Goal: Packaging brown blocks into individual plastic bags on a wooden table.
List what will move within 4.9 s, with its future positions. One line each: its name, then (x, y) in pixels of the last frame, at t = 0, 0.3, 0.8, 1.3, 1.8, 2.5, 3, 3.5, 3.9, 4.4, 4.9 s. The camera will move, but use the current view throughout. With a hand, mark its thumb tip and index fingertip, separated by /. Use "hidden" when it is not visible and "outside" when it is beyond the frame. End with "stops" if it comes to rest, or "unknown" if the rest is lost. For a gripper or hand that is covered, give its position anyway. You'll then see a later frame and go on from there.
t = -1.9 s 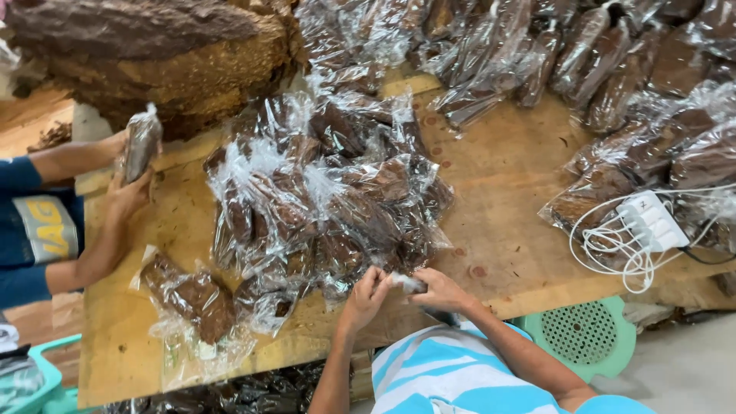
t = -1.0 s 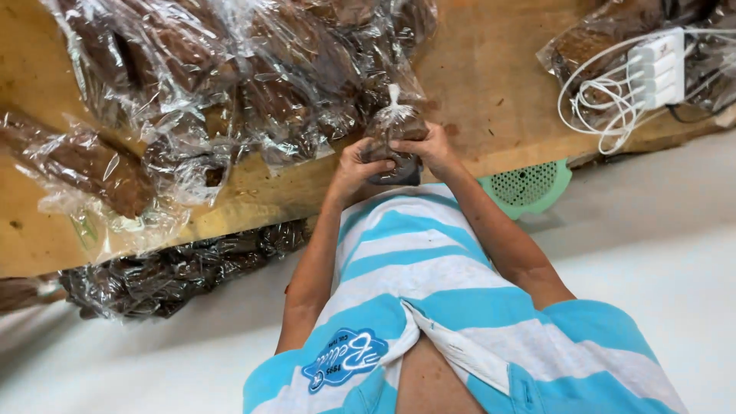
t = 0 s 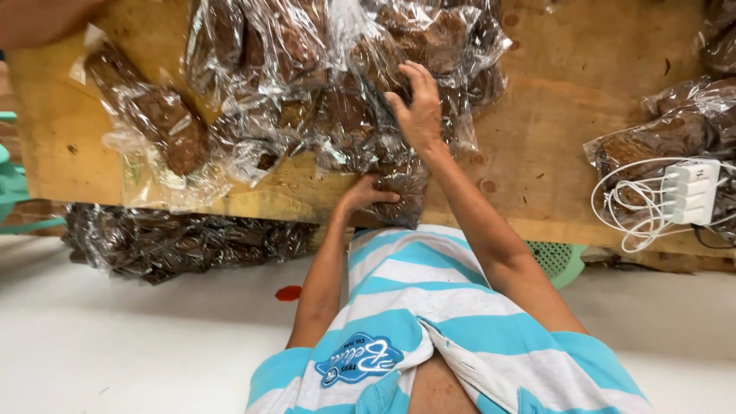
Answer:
small knotted bag of brown block: (400, 193) (395, 198) (424, 177) (404, 148) (335, 122) (289, 78) (391, 143) hidden hidden hidden hidden
brown block in open plastic bag: (382, 67) (375, 66) (494, 58) (449, 23) outside (323, 8) stops
left hand: (399, 198)/(379, 175) (400, 201)/(388, 183) (414, 189)/(414, 171) (391, 155)/(385, 138) (321, 130)/(316, 116) (279, 84)/(269, 76) (385, 144)/(376, 141) (345, 93)/(344, 79) (431, 184)/(433, 190) (435, 183)/(440, 193) (440, 185)/(441, 192)
right hand: (387, 93)/(399, 64) (381, 101)/(393, 48) (450, 80)/(505, 45) (409, 58)/outside (332, 40)/outside (366, 71)/(371, 42) (450, 179)/(449, 166) (450, 162)/(450, 158) (560, 5)/(561, 12) outside outside

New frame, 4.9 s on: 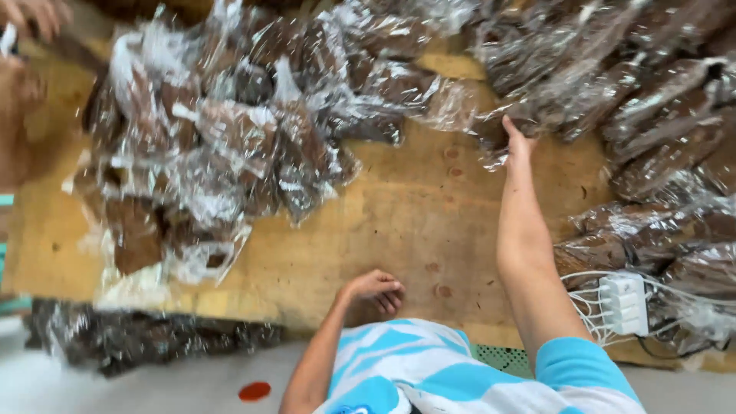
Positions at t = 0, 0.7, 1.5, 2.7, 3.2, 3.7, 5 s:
dark brown block in open plastic bag: (501, 129) (446, 226) (317, 81) stops
slim bagged brown block: (598, 101) (598, 101) (598, 101) (405, 306) (404, 314) (407, 328) (401, 327)
left hand: (403, 286)/(405, 292) (395, 289)/(398, 301) (409, 294)/(413, 305) (393, 246)/(389, 241) (409, 285)/(406, 265) (394, 281)/(399, 278) (384, 284)/(383, 284)
right hand: (498, 105)/(530, 117) (430, 243)/(436, 232) (559, 127)/(591, 112) (390, 298)/(391, 290) (401, 266)/(407, 264) (407, 280)/(404, 280) (392, 280)/(393, 282)

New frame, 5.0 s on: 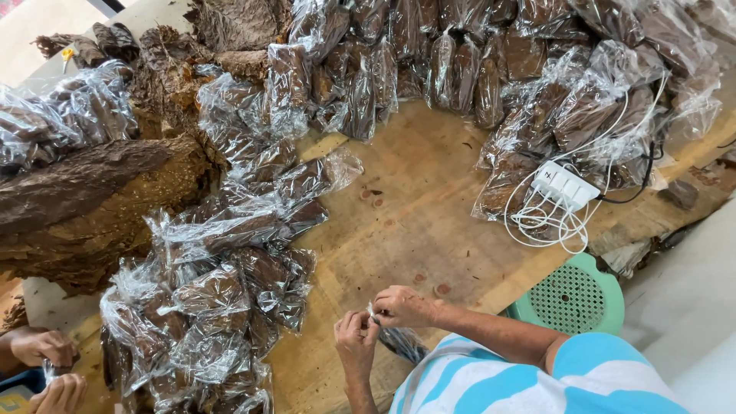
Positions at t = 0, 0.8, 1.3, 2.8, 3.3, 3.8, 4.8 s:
slim bagged brown block: (398, 338) (401, 339) (403, 336) (405, 327) (397, 317) (397, 318) (283, 297)
left hand: (372, 320)/(371, 321) (374, 316)/(373, 317) (379, 309)/(377, 312) (375, 305)/(379, 307) (398, 305)/(390, 296) (407, 307)/(395, 300) (267, 277)/(257, 285)
right hand: (376, 313)/(378, 314) (376, 309)/(381, 310) (381, 305)/(383, 302) (390, 298)/(386, 298) (384, 301)/(379, 292) (383, 279)/(382, 273) (382, 120)/(397, 105)

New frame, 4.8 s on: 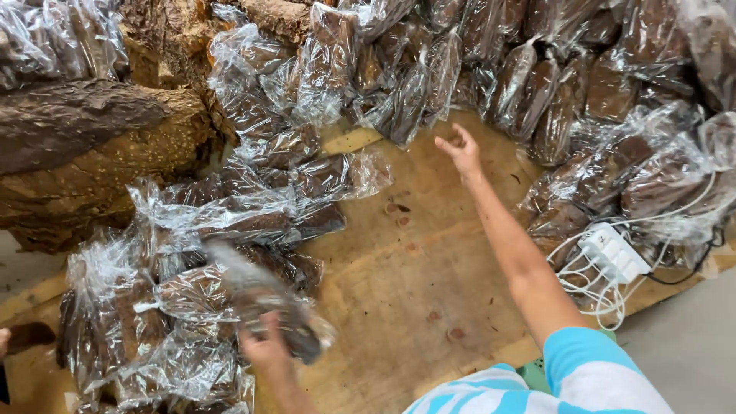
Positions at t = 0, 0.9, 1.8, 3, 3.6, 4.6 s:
slim bagged brown block: (279, 316) (206, 274) stops
bagged dark brown block: (439, 78) (439, 148) (451, 403) outside (439, 412) (449, 411)
bagged brown block: (406, 106) (419, 173) (413, 309) stops
left hand: (272, 311)/(256, 311) (356, 347)/(352, 338) (409, 338)/(410, 333) (404, 353)/(404, 343) (406, 351)/(406, 349) (411, 363)/(411, 359)
right hand: (435, 139)/(454, 122) (418, 173)/(429, 150) (408, 339)/(409, 329) (403, 359)/(404, 350) (407, 348)/(413, 344) (413, 354)/(412, 348)

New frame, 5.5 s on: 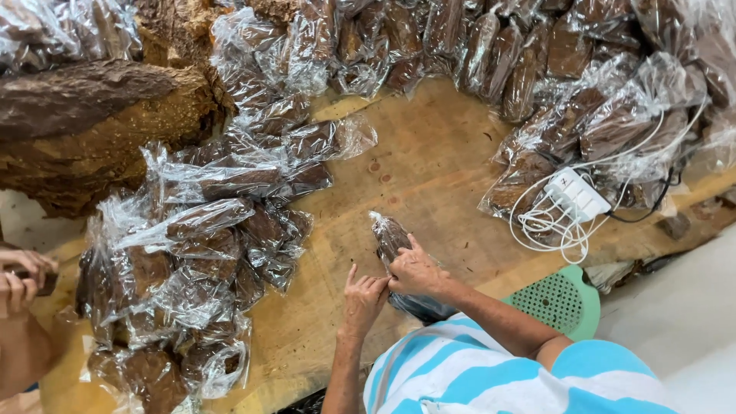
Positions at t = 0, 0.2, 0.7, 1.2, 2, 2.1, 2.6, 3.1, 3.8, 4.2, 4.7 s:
bagged dark brown block: (421, 304) (420, 308) (421, 303) (420, 303) (430, 261) (430, 264) (194, 271) (175, 253) stops
bagged brown block: (392, 239) (392, 239) (392, 239) (392, 239) (392, 239) (392, 239) (392, 239) (392, 239) (392, 239) (405, 238) (387, 281)
knotted bag of brown block: (478, 54) (478, 54) (478, 54) (478, 54) hidden hidden hidden hidden (474, 47) (420, 173) (418, 231)
knotted bag of brown block: (503, 61) (503, 61) (503, 61) (503, 61) hidden hidden hidden hidden (495, 52) (448, 156) (434, 204)
left hand: (391, 287)/(392, 281) (393, 290)/(393, 284) (388, 287)/(390, 282) (374, 280)/(395, 263) (422, 269)/(417, 261) (421, 271)/(417, 266) (175, 282)/(180, 272) (335, 274)/(340, 273) (381, 268)/(380, 264) (433, 258)/(419, 229) (411, 304)/(410, 292)
right hand: (390, 282)/(398, 277) (391, 286)/(400, 282) (395, 280)/(392, 278) (388, 284)/(386, 289) (439, 195)/(441, 190) (454, 183)/(459, 182) (456, 202)/(458, 199) (439, 149)/(445, 137) (468, 89)/(468, 72) (426, 203)/(436, 200) (376, 251)/(370, 231)

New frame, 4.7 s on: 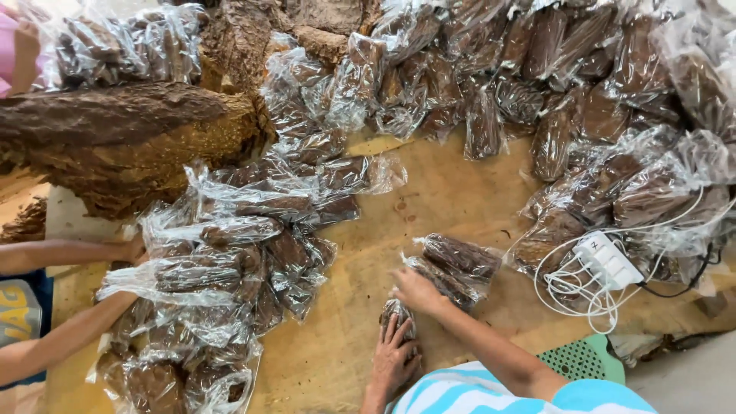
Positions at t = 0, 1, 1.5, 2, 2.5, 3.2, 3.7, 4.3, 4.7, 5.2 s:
bagged brown block: (398, 327) (390, 355) (391, 358) (392, 360) (391, 360) (398, 356) (398, 336) (407, 331) (412, 330) (325, 327)
left hand: (420, 355)/(421, 342) (388, 323)/(389, 317) (396, 320)/(393, 318) (400, 320)/(400, 315) (402, 315)/(396, 323) (396, 328)/(400, 328) (410, 327)/(399, 304) (413, 324)/(403, 316) (419, 326)/(408, 312) (331, 313)/(316, 303)
right hand: (390, 293)/(386, 272) (391, 320)/(388, 312) (394, 321)/(390, 315) (402, 318)/(397, 315) (404, 317)/(403, 307) (402, 320)/(405, 307) (399, 303)/(404, 296) (409, 289)/(414, 287) (431, 254)/(430, 246) (404, 284)/(402, 248)

